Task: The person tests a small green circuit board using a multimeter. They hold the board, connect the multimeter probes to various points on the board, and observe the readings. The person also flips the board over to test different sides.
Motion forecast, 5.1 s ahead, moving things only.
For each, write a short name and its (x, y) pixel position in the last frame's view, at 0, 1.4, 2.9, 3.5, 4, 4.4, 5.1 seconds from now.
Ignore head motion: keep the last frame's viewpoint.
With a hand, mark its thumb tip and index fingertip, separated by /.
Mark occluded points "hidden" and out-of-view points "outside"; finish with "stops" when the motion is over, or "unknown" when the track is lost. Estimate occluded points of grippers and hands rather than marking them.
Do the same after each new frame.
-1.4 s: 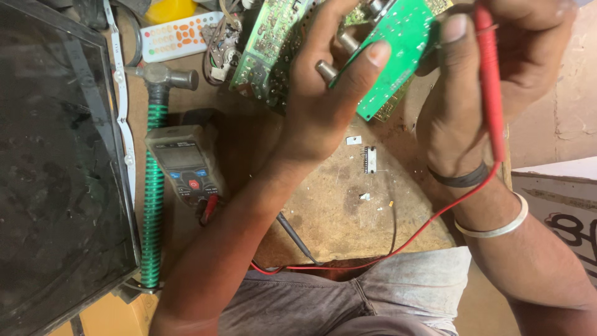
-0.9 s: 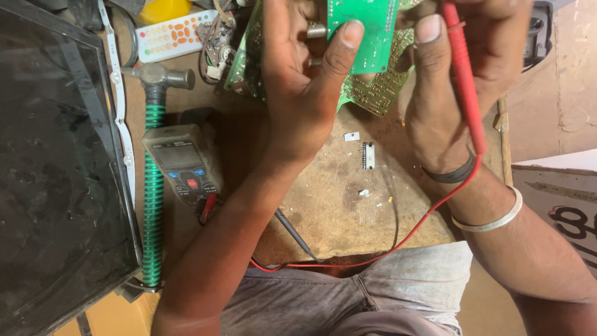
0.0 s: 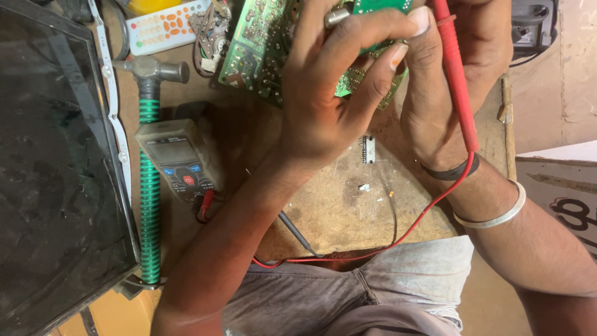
small green circuit board: (381, 9) outside outside (408, 0) (417, 8) stops
red multimeter probe: (456, 71) (472, 81) (473, 88) (475, 88) (468, 96) stops
left hand: (399, 45)/(404, 27) (408, 55)/(410, 39) (409, 58)/(412, 37) (410, 51)/(401, 36) (420, 60)/(416, 41) (418, 59)/(410, 45) (417, 57)/(408, 46)
right hand: (419, 19)/(429, 2) (425, 27)/(459, 3) (425, 27)/(450, 10) (430, 25)/(452, 12) (427, 28)/(459, 15) stops

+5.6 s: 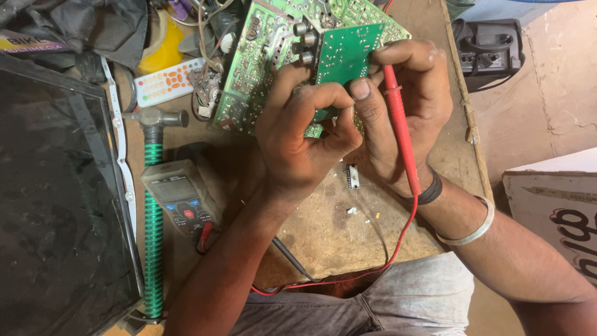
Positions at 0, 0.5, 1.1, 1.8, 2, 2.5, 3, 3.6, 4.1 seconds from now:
small green circuit board: (346, 65) (327, 58) (321, 43) (299, 49) (308, 49) (335, 62) (336, 80) (341, 95) (342, 228)
red multimeter probe: (399, 125) (406, 118) (417, 114) (403, 104) (409, 97) (405, 107) (415, 107) (429, 103) (474, 265)
left hand: (359, 108)/(341, 99) (336, 95)/(330, 86) (320, 85)/(325, 63) (292, 79)/(239, 30) (297, 84)/(244, 28) (319, 82)/(288, 30) (338, 85)/(319, 50) (357, 101)/(338, 72) (353, 232)/(342, 215)
right hand: (354, 82)/(381, 61) (365, 79)/(376, 53) (380, 69)/(366, 53) (349, 84)/(357, 87) (389, 55)/(361, 75) (375, 77)/(369, 54) (403, 84)/(350, 62) (428, 83)/(362, 71) (435, 227)/(403, 203)

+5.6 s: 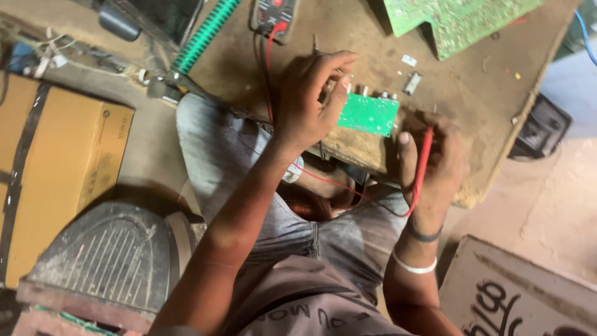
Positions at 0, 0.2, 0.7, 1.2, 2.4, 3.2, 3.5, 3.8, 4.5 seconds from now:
small green circuit board: (366, 114) (374, 113) (374, 113) (374, 113) (378, 114) (378, 110) (376, 111) (378, 114) (383, 109)
red multimeter probe: (423, 161) (436, 169) (466, 177) (458, 180) (410, 157) (406, 156) (412, 163) (446, 174) (430, 165)
left hand: (346, 81)/(352, 57) (355, 78)/(352, 39) (348, 67)/(331, 28) (350, 72)/(344, 54) (369, 146)/(387, 98) (371, 133)/(394, 78) (368, 139)/(397, 71) (368, 138)/(398, 69) (374, 135)/(402, 71)
right hand: (406, 133)/(426, 117) (413, 140)/(437, 125) (442, 161)/(451, 136) (437, 147)/(435, 132) (393, 139)/(411, 118) (391, 140)/(410, 118) (389, 143)/(420, 110) (426, 141)/(428, 117) (409, 140)/(417, 122)

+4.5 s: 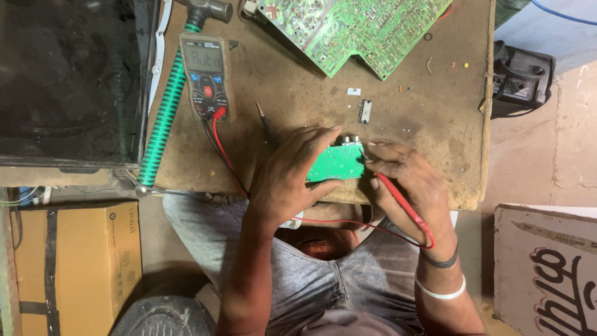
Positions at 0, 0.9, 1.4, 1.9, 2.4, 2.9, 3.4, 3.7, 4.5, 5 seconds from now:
small green circuit board: (336, 162) (340, 153) (340, 153) (340, 153) (340, 153) (340, 153) (340, 153) (340, 153) (326, 144) (328, 146)
red multimeter probe: (399, 199) (392, 207) (395, 204) (395, 203) (397, 211) (375, 202) (383, 200) (388, 205) (382, 186) (386, 187)
black multimeter probe: (270, 132) (270, 132) (270, 132) (270, 132) (270, 132) (270, 132) (270, 132) (275, 134) (289, 140) (280, 144)
left hand: (340, 184)/(337, 128) (270, 164)/(278, 135) (276, 151)/(284, 142) (268, 132)/(280, 127) (268, 123)/(278, 118) (260, 110)/(267, 101) (286, 159)/(300, 136) (292, 172)/(297, 150) (299, 146)/(294, 130) (293, 148)/(293, 140)
right hand: (372, 180)/(371, 163) (367, 185)/(366, 170) (371, 179)/(371, 163) (376, 178)/(377, 162) (378, 176)/(386, 151) (361, 173)/(365, 155) (369, 174)/(372, 159) (366, 173)/(368, 159) (358, 160)/(357, 145) (358, 161)/(358, 146)

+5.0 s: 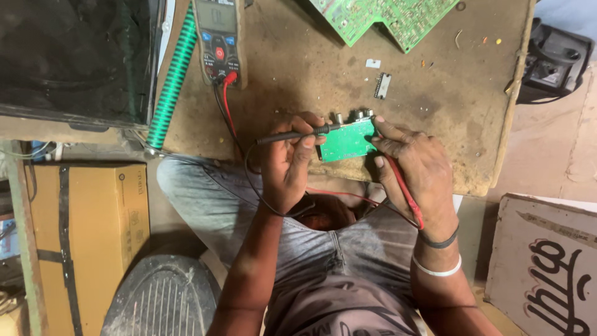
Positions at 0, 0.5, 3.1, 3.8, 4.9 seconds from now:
small green circuit board: (347, 141) (344, 149) (352, 149) (354, 135) (352, 130)
red multimeter probe: (403, 187) (400, 187) (402, 177) (400, 167) (403, 159)
black multimeter probe: (297, 134) (294, 136) hidden (303, 122) (307, 126)
left hand: (311, 139)/(311, 131) (309, 137)/(312, 125) (316, 124)/(315, 116) (312, 126)/(310, 115) (312, 132)/(320, 119)
right hand: (377, 158)/(378, 142) (375, 157)/(376, 147) (388, 157)/(387, 148) (375, 146)/(376, 131) (378, 141)/(381, 126)

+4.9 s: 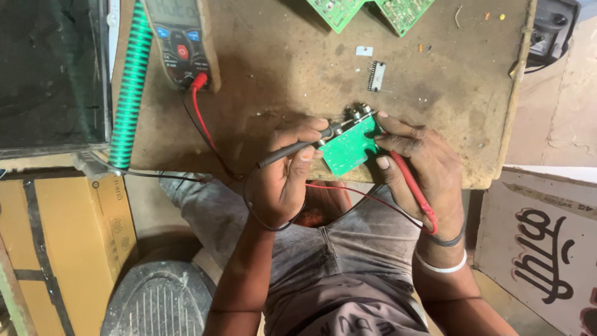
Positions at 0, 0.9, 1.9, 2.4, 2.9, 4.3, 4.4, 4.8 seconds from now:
red multimeter probe: (409, 179) (421, 175) (417, 186) (418, 186) (421, 184) (460, 207) (470, 205) (455, 198)
black multimeter probe: (300, 145) (292, 144) (314, 163) (315, 166) (312, 164) (290, 162) (274, 163) (269, 158)
left hand: (306, 149)/(314, 133) (301, 150)/(307, 134) (321, 162)/(330, 155) (319, 162)/(328, 155) (317, 165)/(325, 156) (297, 163)/(299, 149) (279, 162)/(276, 147) (281, 165)/(276, 150)
right hand: (380, 157)/(384, 140) (400, 163)/(393, 144) (385, 167)/(390, 153) (388, 168)/(391, 153) (387, 170)/(391, 153) (424, 182)/(426, 175) (446, 186)/(439, 173) (438, 187)/(433, 160)

